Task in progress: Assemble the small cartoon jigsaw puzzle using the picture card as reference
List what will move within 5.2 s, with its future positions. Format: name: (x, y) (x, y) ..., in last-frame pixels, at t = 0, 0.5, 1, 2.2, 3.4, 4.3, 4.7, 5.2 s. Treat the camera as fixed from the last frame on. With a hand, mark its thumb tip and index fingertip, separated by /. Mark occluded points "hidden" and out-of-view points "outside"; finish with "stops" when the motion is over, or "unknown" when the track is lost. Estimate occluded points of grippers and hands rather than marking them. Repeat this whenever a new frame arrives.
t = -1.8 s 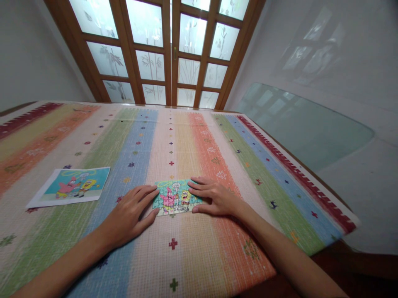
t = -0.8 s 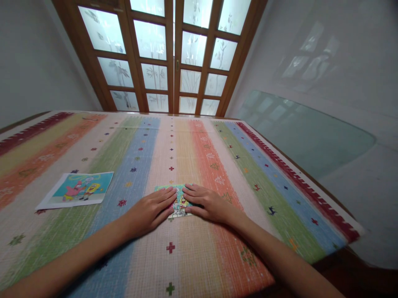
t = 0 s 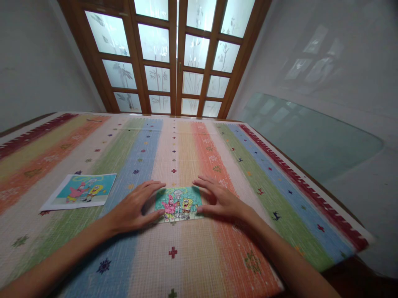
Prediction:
left hand: (162, 211)/(167, 187) (158, 220)/(162, 188) (165, 214)/(167, 187) (161, 214)/(164, 193) (167, 206)/(171, 187) (164, 213)/(166, 183) (159, 212)/(162, 183) (155, 221)/(160, 186)
right hand: (197, 213)/(193, 183) (199, 218)/(194, 180) (194, 215)/(191, 180) (194, 216)/(189, 189) (188, 211)/(184, 186) (195, 216)/(189, 189) (196, 215)/(190, 187) (201, 220)/(195, 185)

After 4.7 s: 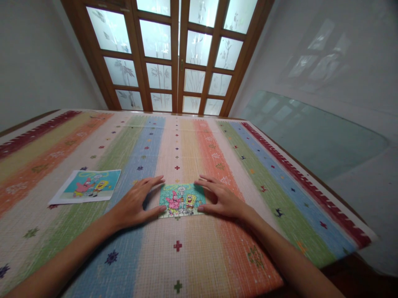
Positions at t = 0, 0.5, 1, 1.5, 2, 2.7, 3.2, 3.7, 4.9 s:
left hand: (163, 207)/(165, 179) (159, 216)/(163, 182) (159, 216)/(162, 183) (158, 216)/(161, 184) (159, 215)/(162, 185) (160, 214)/(163, 184) (159, 213)/(162, 185) (154, 198)/(158, 178) unknown
right hand: (199, 211)/(194, 183) (204, 216)/(198, 182) (206, 215)/(200, 181) (207, 218)/(198, 184) (206, 217)/(198, 185) (206, 218)/(198, 184) (206, 217)/(198, 186) (205, 215)/(197, 184) (205, 195)/(199, 189)

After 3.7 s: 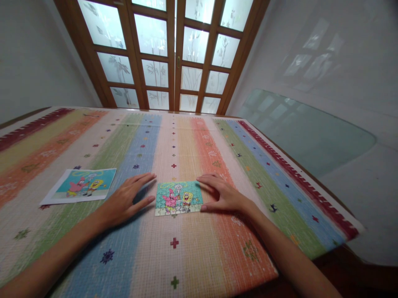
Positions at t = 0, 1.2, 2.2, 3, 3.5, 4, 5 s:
cartoon reference picture card: (81, 185) hidden (168, 166) (176, 166) stops
right hand: (201, 212)/(194, 182) (202, 192)/(196, 187) (194, 181)/(191, 177) (194, 172)/(190, 166) (192, 174)/(191, 172) (193, 173)/(190, 167) (198, 203)/(194, 190)

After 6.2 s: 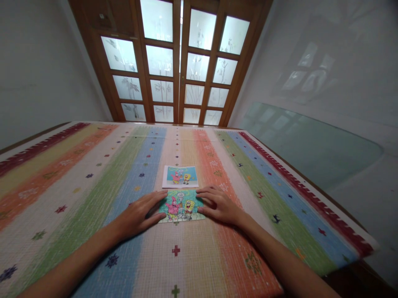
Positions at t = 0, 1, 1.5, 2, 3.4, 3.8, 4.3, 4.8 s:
small cartoon jigsaw puzzle: (181, 205) (181, 205) (181, 205) (182, 206) (189, 209) (225, 196) (223, 176) (223, 176)
left hand: (162, 214)/(168, 195) (150, 205)/(149, 216) (147, 202)/(152, 206) (149, 204)/(155, 206) (161, 207)/(164, 205) (161, 210)/(164, 209) (161, 210)/(163, 211) (161, 208)/(166, 204)
right hand: (198, 210)/(195, 199) (202, 202)/(195, 190) (167, 237)/(170, 207) (180, 243)/(179, 211) (175, 239)/(174, 209) (217, 215)/(209, 195) (218, 188)/(211, 176) (208, 204)/(200, 185)

